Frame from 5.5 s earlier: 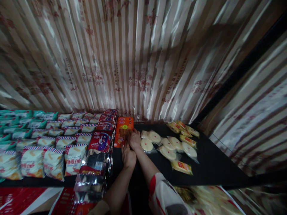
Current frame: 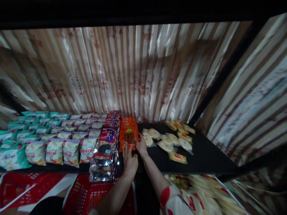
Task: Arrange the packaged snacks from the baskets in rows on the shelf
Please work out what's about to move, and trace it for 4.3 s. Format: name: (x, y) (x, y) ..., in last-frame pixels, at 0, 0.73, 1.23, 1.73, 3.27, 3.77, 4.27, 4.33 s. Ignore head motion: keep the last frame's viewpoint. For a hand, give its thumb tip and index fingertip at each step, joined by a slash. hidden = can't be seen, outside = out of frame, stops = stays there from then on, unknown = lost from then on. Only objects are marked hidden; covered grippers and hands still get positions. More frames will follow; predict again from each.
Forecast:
orange snack stick packet: hidden hidden hidden hidden hidden (98, 209) outside outside
left hand: (134, 156)/(132, 146) (133, 150)/(132, 144) (134, 152)/(134, 145) (134, 191)/(138, 178) unknown
right hand: (137, 140)/(138, 133) (137, 136)/(134, 132) (135, 137)/(134, 136) (135, 160)/(133, 156) unknown

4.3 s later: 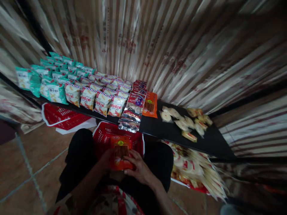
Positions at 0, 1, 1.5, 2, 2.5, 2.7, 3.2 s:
orange snack stick packet: (122, 153) (162, 148) (159, 120) (154, 112) (153, 110) (152, 110) (150, 110)
left hand: (118, 152)/(122, 149) (158, 150)/(155, 141) (154, 136)/(151, 129) (155, 126)/(153, 121) (155, 121)/(154, 118) (155, 122)/(154, 118) (154, 127)/(153, 122)
right hand: (126, 171)/(124, 158) (169, 150)/(170, 142) (163, 121)/(164, 116) (158, 114)/(160, 109) (156, 113)/(156, 110) stops

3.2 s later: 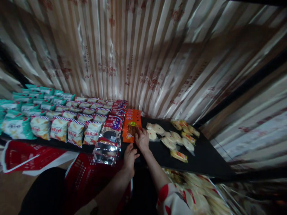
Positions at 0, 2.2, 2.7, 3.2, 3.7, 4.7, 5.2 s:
orange snack stick packet: hidden (101, 185) (100, 193) (111, 211) (134, 207) (137, 145) (134, 137)
right hand: (137, 134)/(138, 129) (99, 199)/(101, 184) (101, 195)/(99, 192) (108, 214)/(108, 206) (142, 203)/(140, 190) (142, 144)/(144, 136) (139, 136)/(142, 129)

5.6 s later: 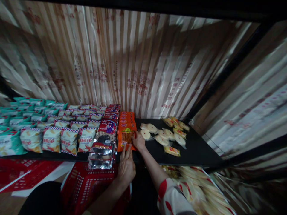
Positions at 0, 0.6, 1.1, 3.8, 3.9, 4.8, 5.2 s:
orange snack stick packet: hidden hidden hidden hidden (102, 196) (101, 214) outside

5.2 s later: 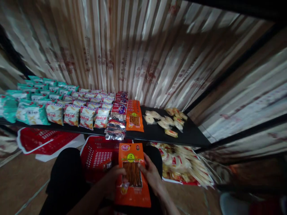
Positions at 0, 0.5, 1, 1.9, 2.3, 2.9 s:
orange snack stick packet: (132, 173) (145, 150) (141, 131) (137, 124) stops
left hand: (127, 173)/(127, 172) (141, 159)/(138, 153) (138, 141)/(132, 135) (138, 136)/(134, 129) (137, 137)/(136, 131) (138, 138)/(136, 134)
right hand: (139, 162)/(139, 152) (154, 146)/(155, 140) (147, 135)/(149, 129) (144, 126)/(143, 124) (142, 128)/(142, 125) (142, 129)/(142, 126)

